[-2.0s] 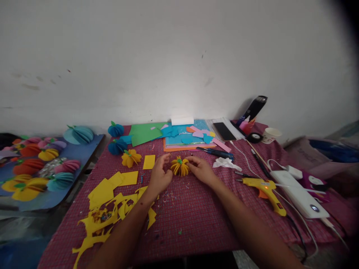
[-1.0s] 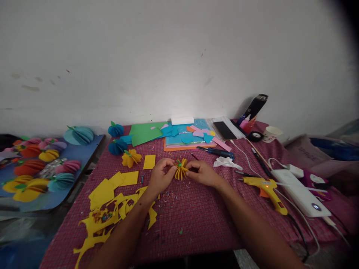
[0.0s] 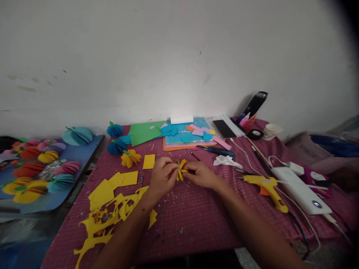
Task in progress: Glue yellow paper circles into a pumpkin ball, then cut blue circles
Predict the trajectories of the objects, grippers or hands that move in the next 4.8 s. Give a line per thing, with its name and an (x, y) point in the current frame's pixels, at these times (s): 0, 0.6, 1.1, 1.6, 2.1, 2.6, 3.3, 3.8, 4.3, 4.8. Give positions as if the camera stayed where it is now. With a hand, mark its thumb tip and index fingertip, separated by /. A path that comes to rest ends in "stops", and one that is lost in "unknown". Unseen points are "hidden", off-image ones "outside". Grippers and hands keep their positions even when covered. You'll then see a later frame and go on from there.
left hand: (176, 169)/(179, 167) (177, 168)/(180, 167) (176, 168)/(178, 165) (177, 169)/(180, 170) (177, 169)/(179, 171) (177, 169)/(180, 170) (178, 170)/(181, 171) (178, 169)/(181, 169) (172, 166)/(173, 165) (176, 175)/(178, 158)
right hand: (184, 174)/(185, 177) (184, 173)/(185, 177) (186, 173)/(186, 176) (187, 171)/(183, 155) (188, 172)/(182, 160) (186, 173)/(185, 171) (185, 171)/(186, 174) (185, 171)/(186, 173) (188, 169)/(187, 171) unknown

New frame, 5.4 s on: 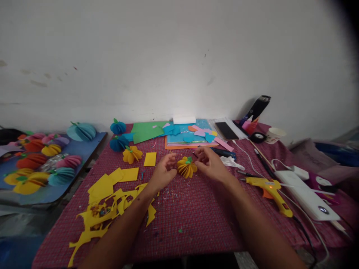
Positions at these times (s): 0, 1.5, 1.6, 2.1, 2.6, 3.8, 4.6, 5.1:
left hand: (175, 172)/(177, 156) (176, 169)/(177, 172) stops
right hand: (196, 163)/(195, 155) (197, 161)/(193, 160) (196, 164)/(194, 165) (194, 164)/(193, 167) (193, 167)/(192, 169) (191, 168)/(189, 169) (193, 163)/(192, 164) (190, 169)/(190, 170)

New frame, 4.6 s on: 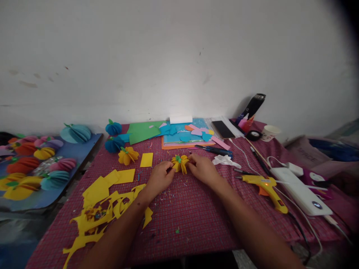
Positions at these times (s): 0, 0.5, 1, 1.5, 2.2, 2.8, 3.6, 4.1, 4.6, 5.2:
left hand: (173, 169)/(173, 173) (174, 169)/(172, 173) (173, 168)/(172, 172) (173, 169)/(174, 169) (170, 167)/(171, 166) (173, 169)/(172, 169) (175, 170)/(174, 174) (175, 169)/(174, 174) (176, 170)/(175, 174) (179, 175)/(180, 179)
right hand: (189, 163)/(189, 164) (186, 169)/(186, 170) (187, 170)/(187, 172) (188, 164)/(188, 160) (189, 161)/(185, 159) (189, 161)/(188, 158) (181, 178)/(186, 177) (187, 165)/(189, 168) (188, 163)/(190, 167) (184, 172)/(186, 175)

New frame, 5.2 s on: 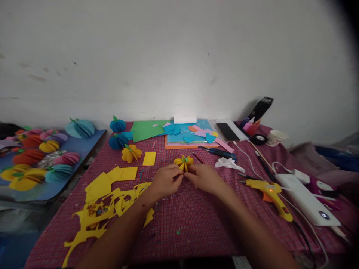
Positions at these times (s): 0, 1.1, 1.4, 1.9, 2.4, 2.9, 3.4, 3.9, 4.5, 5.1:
left hand: (182, 176)/(183, 179) (178, 172)/(178, 156) (175, 172)/(178, 156) (172, 169)/(176, 156) (174, 173)/(182, 169) (180, 170)/(180, 174) (182, 173)/(181, 177) (177, 169)/(178, 172) (180, 171)/(179, 160) (178, 171)/(181, 160)
right hand: (187, 173)/(189, 176) (188, 169)/(190, 171) (191, 170)/(191, 171) (201, 161)/(196, 159) (198, 168)/(188, 159) (197, 167)/(191, 156) (187, 172)/(192, 176) (189, 170)/(192, 173) (186, 171)/(188, 176) (185, 172)/(187, 176)

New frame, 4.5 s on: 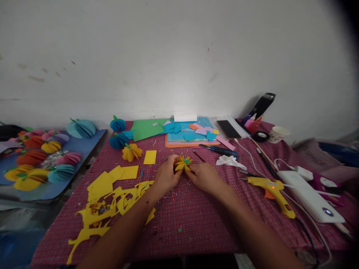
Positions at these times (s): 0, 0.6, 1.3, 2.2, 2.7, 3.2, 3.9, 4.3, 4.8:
left hand: (180, 170)/(180, 159) (179, 170)/(181, 158) (174, 169)/(175, 155) (173, 161)/(175, 161) (174, 165)/(176, 166) (177, 167)/(180, 163) (178, 168)/(178, 166) (177, 167)/(178, 155) (174, 168)/(177, 164)
right hand: (187, 170)/(189, 174) (186, 170)/(188, 175) (193, 181)/(194, 184) (195, 163)/(189, 158) (192, 168)/(192, 171) (190, 170)/(188, 164) (192, 169)/(193, 172) (191, 170)/(187, 164) (195, 170)/(186, 162)

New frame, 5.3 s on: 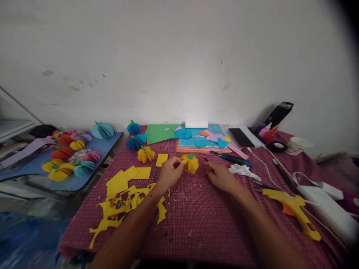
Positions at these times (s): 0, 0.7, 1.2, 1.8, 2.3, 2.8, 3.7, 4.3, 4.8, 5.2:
yellow paper pumpkin with green stem: (190, 163) (161, 144) stops
yellow paper rectangle: (142, 173) (142, 173) (142, 173) (142, 173) (142, 173) (144, 172) (147, 171) (177, 168) (190, 170) (191, 172)
left hand: (182, 164)/(182, 166) (168, 153)/(162, 147) (171, 156)/(164, 148) (188, 167)/(188, 173) (201, 186)/(216, 177) (152, 178)/(155, 177) (145, 176)/(146, 176) (175, 163)/(175, 168) (188, 167)/(186, 169) (191, 170)/(189, 162)
right hand: (210, 173)/(202, 166) (208, 174)/(199, 171) (207, 174)/(200, 170) (199, 170)/(204, 178) (198, 175)/(197, 178) (196, 178)/(201, 184) (197, 178)/(202, 184) (199, 170)/(197, 173) (196, 174)/(197, 180) (194, 178)/(200, 181)

